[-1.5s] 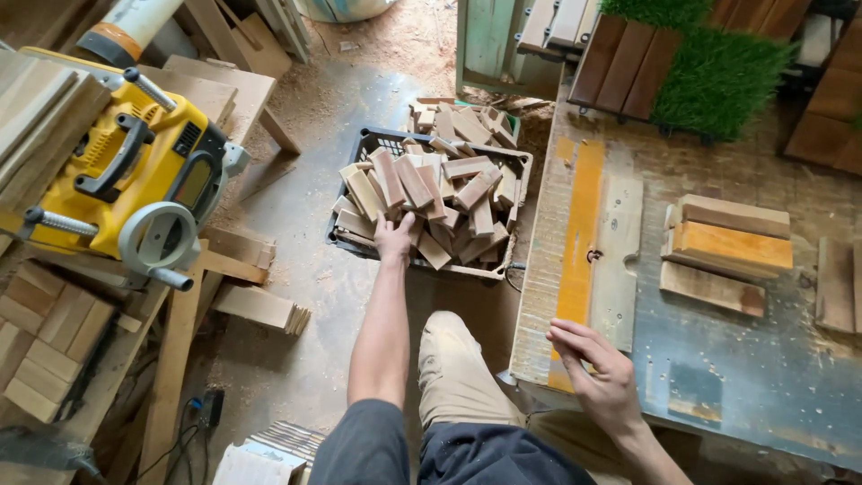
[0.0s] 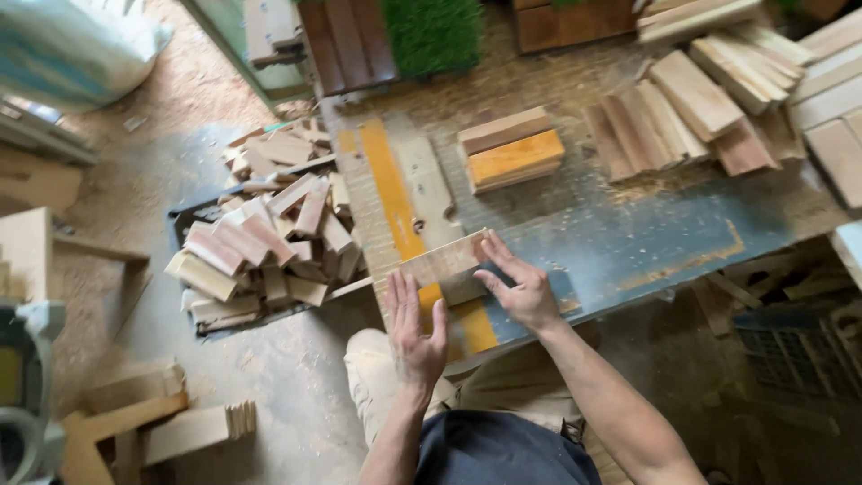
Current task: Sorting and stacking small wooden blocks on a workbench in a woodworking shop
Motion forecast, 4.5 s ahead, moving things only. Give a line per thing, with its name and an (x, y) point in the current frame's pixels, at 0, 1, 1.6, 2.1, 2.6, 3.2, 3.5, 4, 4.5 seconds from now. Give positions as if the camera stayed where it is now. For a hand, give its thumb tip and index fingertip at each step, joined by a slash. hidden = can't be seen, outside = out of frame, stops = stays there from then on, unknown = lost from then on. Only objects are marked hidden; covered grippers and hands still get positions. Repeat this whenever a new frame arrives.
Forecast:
pale pinkish wooden block: (434, 265) (383, 259) (375, 243) (378, 235) (378, 229) (373, 213) (361, 184) (397, 263) (393, 311)
left hand: (441, 302)/(410, 276) (382, 271)/(367, 257) (377, 255)/(361, 240) (377, 249)/(361, 235) (376, 243)/(359, 227) (371, 224)/(356, 211) (367, 199)/(344, 178) (402, 271)/(374, 249) (371, 318)/(344, 302)
right hand: (473, 276)/(478, 245) (399, 269)/(394, 241) (395, 253)/(390, 225) (392, 247)/(388, 218) (390, 243)/(388, 213) (384, 223)/(382, 195) (376, 189)/(379, 164) (417, 300)/(420, 245) (409, 325)/(405, 295)

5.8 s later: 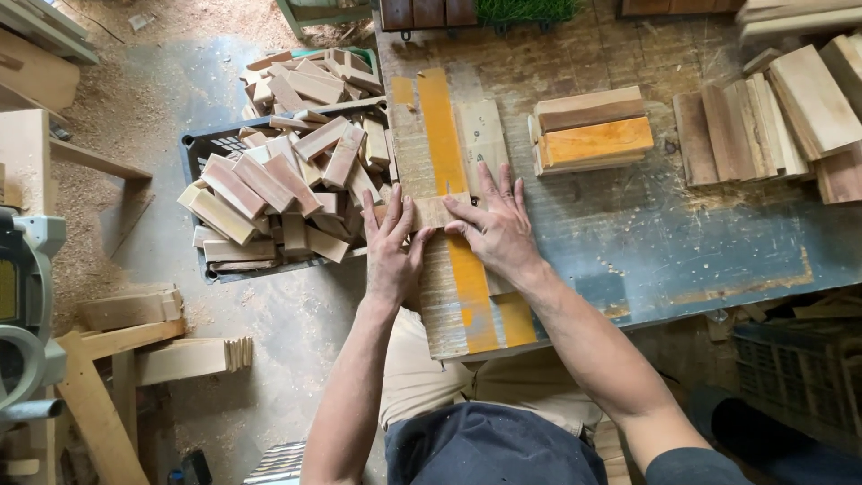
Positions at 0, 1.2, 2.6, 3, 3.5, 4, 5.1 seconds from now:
pale pinkish wooden block: (428, 213) (426, 118) (474, 281) (471, 278) (474, 279) (465, 283) (456, 291)
left hand: (432, 229)/(410, 197) (421, 143)/(403, 110) (433, 283)/(427, 259) (431, 288)/(423, 258) (399, 283)/(425, 258) (446, 285)/(423, 267) (428, 320)/(394, 294)
right hand: (447, 228)/(445, 199) (444, 129)/(442, 105) (515, 278)/(516, 265) (511, 290)/(522, 243) (517, 291)/(526, 248) (501, 298)/(511, 258) (499, 302)/(500, 263)

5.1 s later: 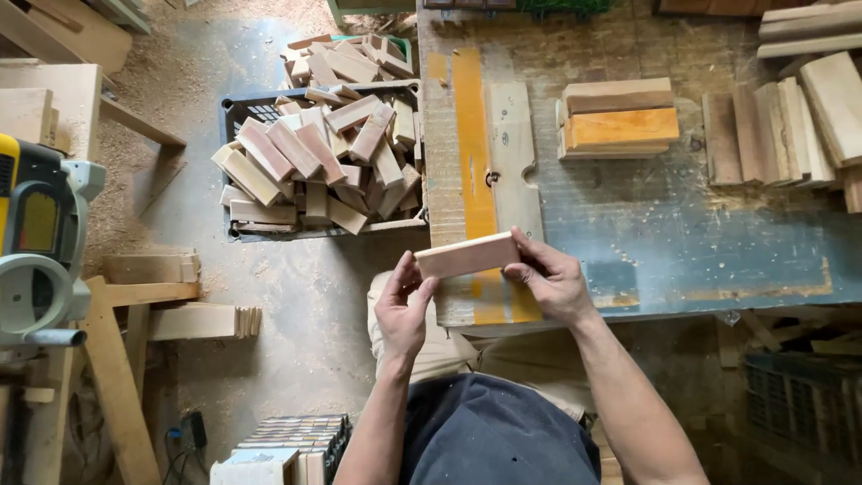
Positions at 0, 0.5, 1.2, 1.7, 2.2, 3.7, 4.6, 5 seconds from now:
pale pinkish wooden block: (467, 256) (453, 278) (300, 156) (295, 150) stops
orange-stained wooden block: (624, 128) (624, 128) (624, 128) (624, 128) (624, 128) (458, 230) (455, 186) (455, 180)
left hand: (437, 284)/(408, 255) (426, 311)/(412, 284) (308, 188)/(285, 195) (344, 196)/(322, 189) (576, 192)/(561, 147) (459, 244)/(447, 218) (457, 198)/(443, 172) (455, 192)/(441, 167)
right hand: (509, 271)/(514, 232) (494, 271)/(490, 253) (445, 271)/(433, 261) (461, 261)/(449, 251) (665, 163)/(708, 134) (470, 246)/(478, 216) (467, 200)/(473, 170) (466, 195)/(472, 164)

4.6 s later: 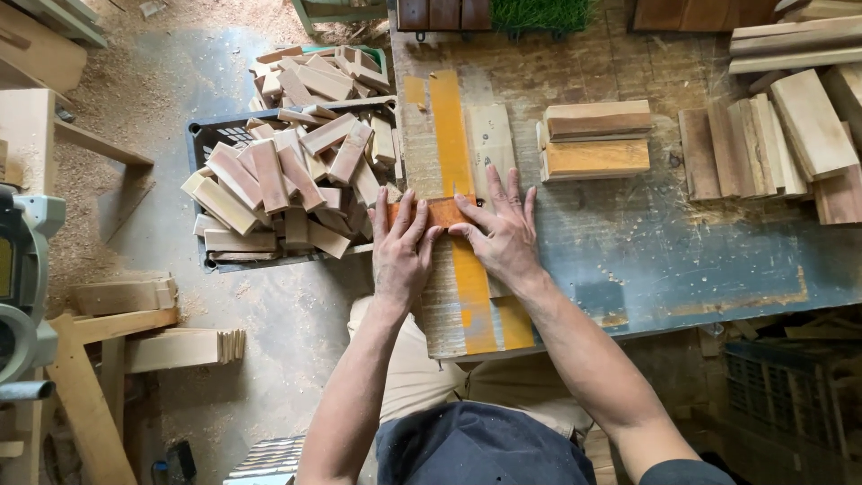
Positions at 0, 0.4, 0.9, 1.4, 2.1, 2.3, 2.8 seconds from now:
orange-stained wooden block: (438, 213) (437, 206) (437, 199) (437, 191) (416, 120) (402, 199) (436, 284)
left hand: (441, 227)/(425, 201) (439, 221)/(423, 195) (439, 215)/(423, 189) (437, 206)/(422, 179) (410, 150)/(403, 135) (414, 196)/(383, 183) (418, 294)/(383, 265)
right hand: (451, 229)/(456, 198) (450, 224)/(455, 192) (450, 217)/(455, 186) (447, 207)/(454, 175) (441, 153)/(442, 112) (431, 245)/(437, 191) (469, 299)/(464, 275)

